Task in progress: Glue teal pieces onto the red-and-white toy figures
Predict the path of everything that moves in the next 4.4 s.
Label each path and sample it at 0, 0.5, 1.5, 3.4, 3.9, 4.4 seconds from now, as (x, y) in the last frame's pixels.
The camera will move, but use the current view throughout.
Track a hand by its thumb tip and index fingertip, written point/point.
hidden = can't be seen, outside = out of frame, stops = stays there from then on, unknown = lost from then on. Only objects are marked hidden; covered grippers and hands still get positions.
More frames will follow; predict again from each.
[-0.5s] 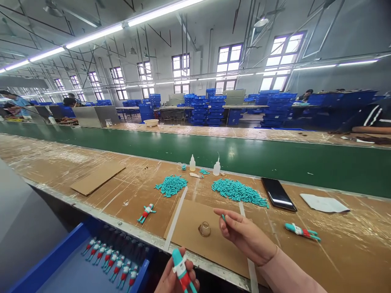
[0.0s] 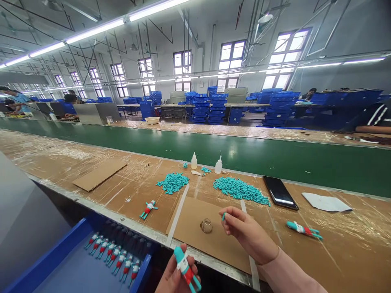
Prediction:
teal toy figure with red-and-white outfit: hidden (186, 274) (214, 262) hidden hidden (203, 256)
small teal arm piece: (223, 217) (221, 225) (217, 245) hidden hidden hidden
small teal arm piece: hidden hidden hidden (213, 204) (213, 214) (212, 227)
right hand: (226, 216)/(220, 217) (213, 217)/(207, 224) (220, 241)/(212, 246) (213, 202)/(210, 204) (212, 217)/(206, 223) (211, 220)/(210, 229)

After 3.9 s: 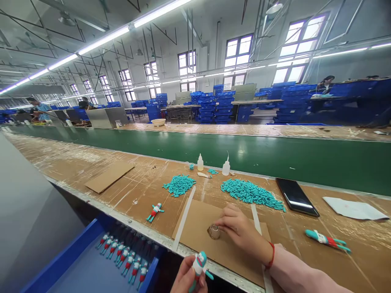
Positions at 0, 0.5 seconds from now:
small teal arm piece: (220, 219) (219, 233)

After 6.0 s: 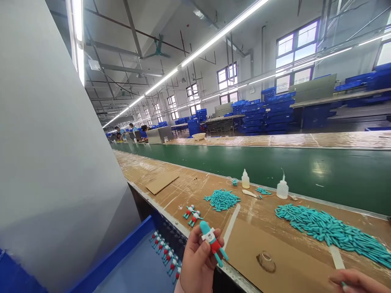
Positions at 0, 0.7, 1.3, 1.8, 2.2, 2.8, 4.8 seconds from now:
teal toy figure with red-and-white outfit: (212, 241) (216, 252) (211, 251) (216, 253) (244, 270) (266, 289) hidden
small teal arm piece: hidden (300, 267) (285, 263) (273, 260) (264, 257) (270, 274) hidden
left hand: (209, 242)/(203, 229) (211, 254)/(211, 234) (209, 248)/(213, 240) (211, 244)/(218, 239) (242, 268)/(240, 258) (264, 290)/(261, 276) unknown

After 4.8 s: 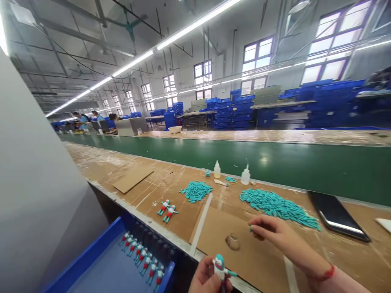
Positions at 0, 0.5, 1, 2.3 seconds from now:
teal toy figure with red-and-white outfit: hidden (221, 280) (219, 274) (247, 283)
small teal arm piece: (251, 228) hidden hidden (252, 272)
right hand: (250, 226)/(250, 231) (240, 230)/(239, 238) (239, 229)/(239, 239) (248, 263)/(256, 272)

